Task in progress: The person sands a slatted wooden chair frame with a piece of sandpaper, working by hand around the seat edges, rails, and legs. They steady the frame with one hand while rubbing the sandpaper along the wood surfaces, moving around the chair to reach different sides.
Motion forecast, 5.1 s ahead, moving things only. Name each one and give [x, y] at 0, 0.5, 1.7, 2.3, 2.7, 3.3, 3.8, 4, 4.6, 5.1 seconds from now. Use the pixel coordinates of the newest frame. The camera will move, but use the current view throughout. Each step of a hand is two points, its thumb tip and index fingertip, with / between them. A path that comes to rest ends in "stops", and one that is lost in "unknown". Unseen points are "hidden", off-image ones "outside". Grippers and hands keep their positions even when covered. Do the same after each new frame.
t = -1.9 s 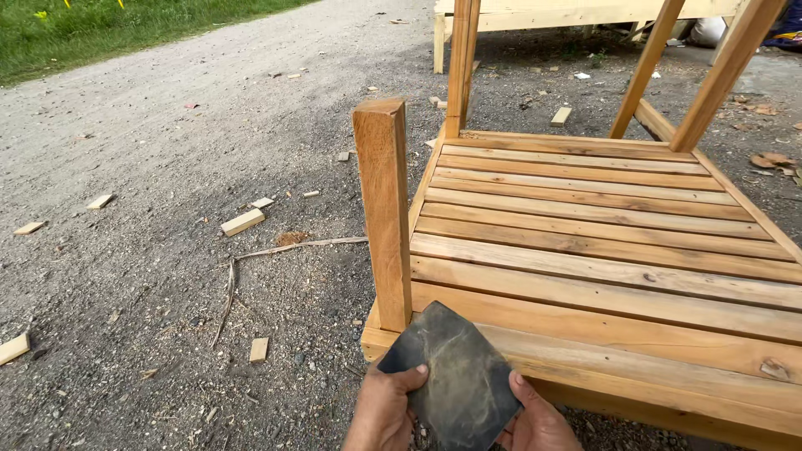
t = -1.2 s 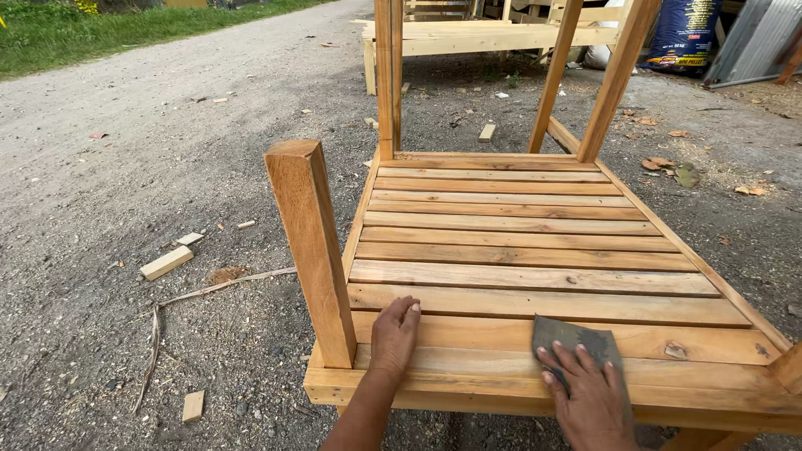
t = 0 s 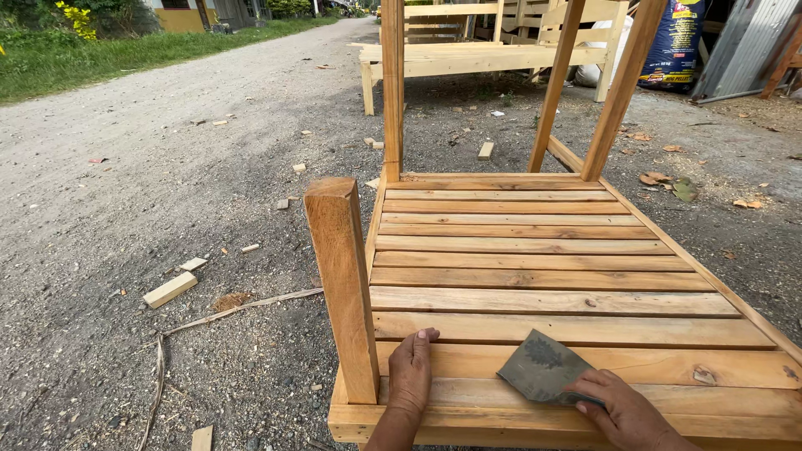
dark gray sandpaper sheet: [546, 370] [490, 363] [465, 351] [593, 362] [489, 376] [564, 383] [650, 394] [616, 395] [642, 395] [649, 391]
left hand: [420, 328]/[436, 333] [411, 327]/[429, 328] [417, 324]/[432, 329] [412, 324]/[422, 322] [407, 327]/[407, 318] [513, 336]/[504, 330] [553, 346]/[549, 343] [540, 344]/[541, 344] [545, 347]/[542, 353] [559, 360]/[552, 359]
right hand: [573, 402]/[560, 385] [504, 404]/[500, 397] [465, 392]/[465, 387] [564, 385]/[558, 359] [479, 418]/[468, 387] [545, 414]/[535, 380] [614, 409]/[616, 375] [595, 425]/[590, 389] [625, 441]/[620, 403] [630, 427]/[627, 395]

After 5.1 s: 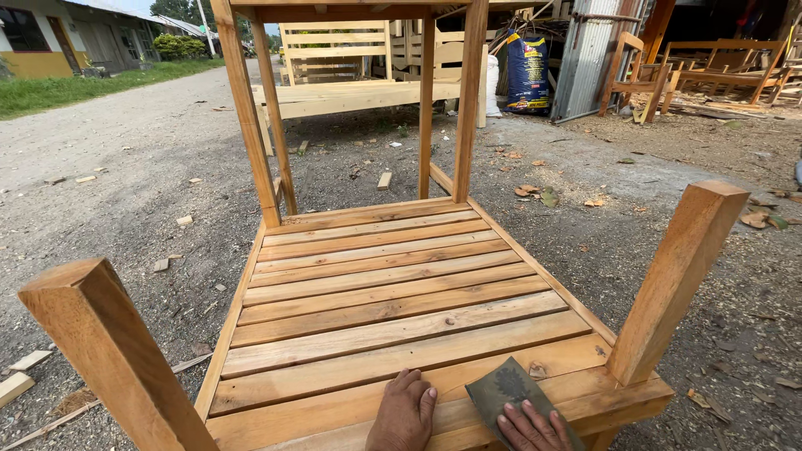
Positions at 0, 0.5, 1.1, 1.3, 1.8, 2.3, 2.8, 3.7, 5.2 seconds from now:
dark gray sandpaper sheet: [514, 396] [551, 416] [676, 424] [666, 411] [683, 407] [713, 403] [665, 408] [672, 438] outside
left hand: [434, 386]/[431, 385] [506, 409]/[506, 385] [527, 404]/[523, 377] [533, 402]/[528, 377] [534, 396]/[527, 371] [536, 399]/[530, 372] [538, 400]/[531, 372] [540, 402]/[530, 372] [550, 402]/[538, 371]
right hand: [504, 435]/[496, 405] outside/[537, 426] [667, 412]/[686, 405] [643, 415]/[675, 407] [667, 400]/[693, 395] [695, 402]/[688, 406] [649, 411]/[690, 414] [660, 436]/[650, 437] [690, 438]/[685, 450]

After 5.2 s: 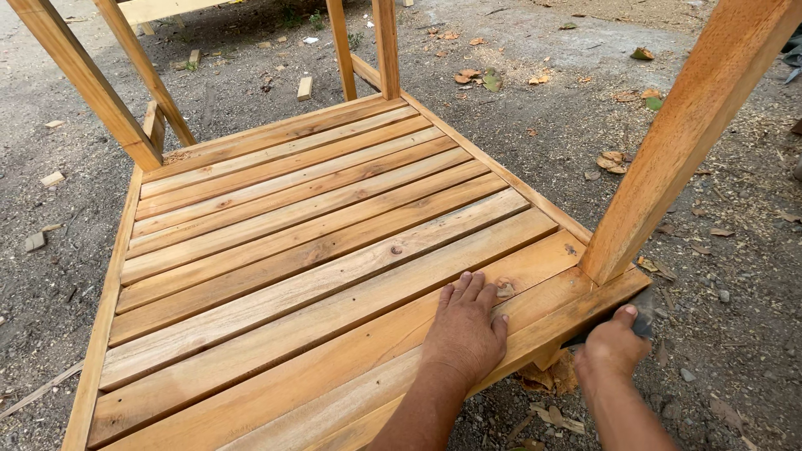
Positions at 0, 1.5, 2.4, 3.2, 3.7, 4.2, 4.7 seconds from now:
dark gray sandpaper sheet: [637, 321] [645, 273] [568, 348] [570, 331] [549, 343] [555, 338] [567, 333]
left hand: [502, 312]/[487, 281] [498, 305]/[489, 278] [442, 333]/[442, 314] [442, 333]/[440, 307] stops
right hand: [631, 311]/[625, 320] [644, 258]/[642, 257] [584, 341]/[571, 345] [577, 321]/[601, 327] [562, 336]/[579, 337] [566, 327]/[574, 330] [587, 321]/[604, 320]

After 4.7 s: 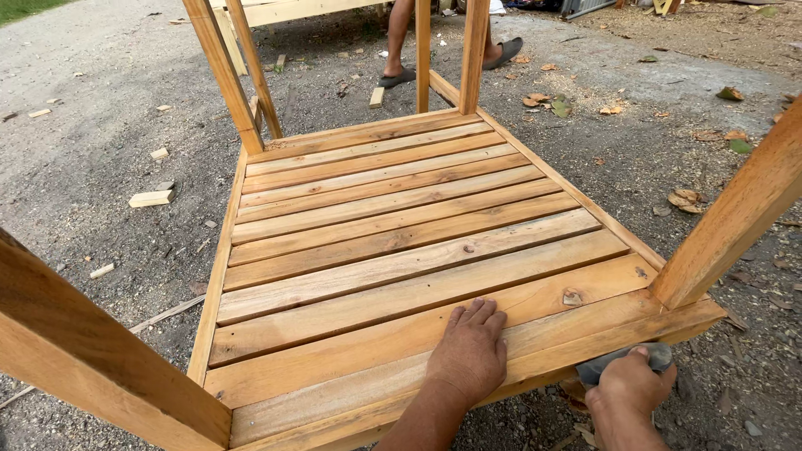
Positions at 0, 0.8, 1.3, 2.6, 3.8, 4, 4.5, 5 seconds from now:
dark gray sandpaper sheet: [623, 362] [654, 357] [623, 368] [596, 376] [535, 326] [621, 302] [570, 316] [538, 320]
left hand: [505, 336]/[500, 312] [503, 338]/[499, 314] [501, 339]/[496, 314] [502, 332]/[499, 310] [414, 318]/[419, 301] stops
right hand: [646, 353]/[664, 355] [673, 355]/[692, 360] [639, 354]/[655, 356] [611, 354]/[629, 356] [535, 371]/[521, 340] [608, 321]/[604, 303] [578, 353]/[565, 325] [552, 363]/[538, 337]

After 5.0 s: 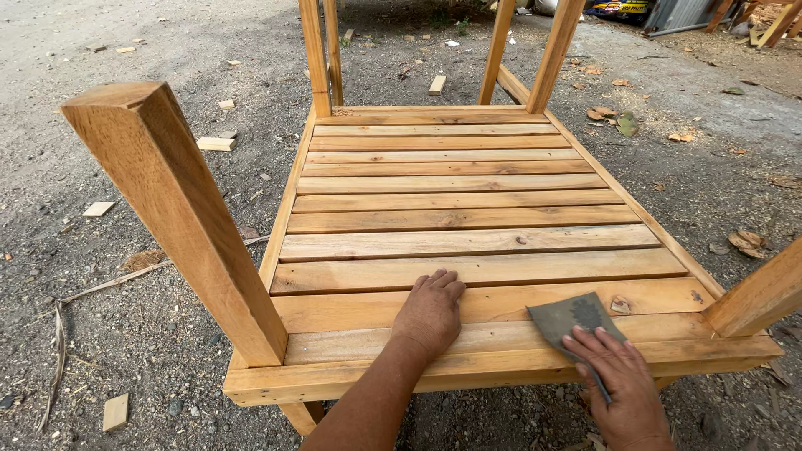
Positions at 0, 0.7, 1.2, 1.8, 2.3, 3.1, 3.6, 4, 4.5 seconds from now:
dark gray sandpaper sheet: [576, 327] [596, 330] [535, 340] [565, 341] [530, 406] [582, 390] [585, 378] [533, 378] [498, 384]
left hand: [454, 298]/[459, 284] [446, 301]/[459, 285] [446, 304]/[458, 285] [440, 302]/[458, 285] [444, 302]/[458, 283] [451, 301]/[458, 287] [452, 301]/[459, 286] [449, 302]/[458, 286] [420, 293]/[432, 284]
right hand: [583, 371]/[572, 343] [594, 370]/[586, 341] [530, 395]/[521, 362] [555, 392]/[551, 359] [565, 376]/[552, 383] [571, 382]/[579, 380] [557, 398]/[553, 379] [516, 408]/[502, 391] [473, 414]/[462, 393]

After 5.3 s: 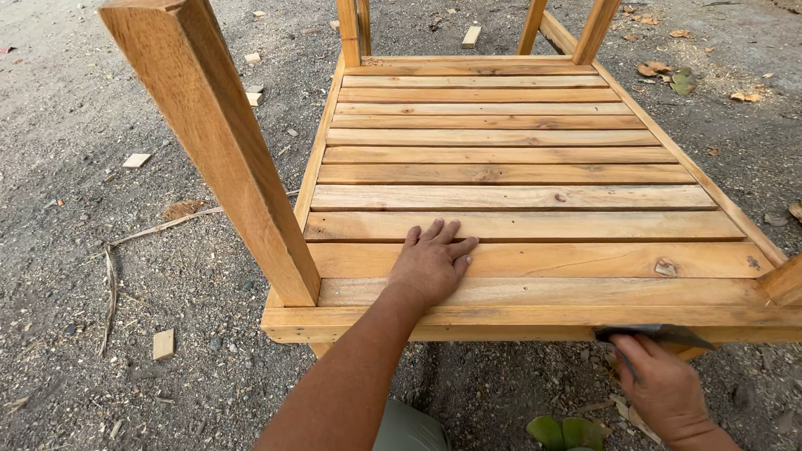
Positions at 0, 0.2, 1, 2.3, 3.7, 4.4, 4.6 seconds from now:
dark gray sandpaper sheet: [652, 336] [579, 332] [495, 334] [471, 337] hidden [541, 341] [612, 344]
left hand: [469, 256]/[476, 237] [470, 256]/[476, 237] [469, 255]/[474, 237] [472, 261]/[481, 246] [449, 280]/[467, 270] [443, 276]/[461, 266] [441, 276]/[461, 266]
right hand: [615, 355]/[609, 334] [543, 359]/[532, 339] [479, 359]/[463, 348] [454, 358]/[440, 350] [310, 369]/[311, 352] [567, 358]/[547, 335] [629, 360]/[612, 336]

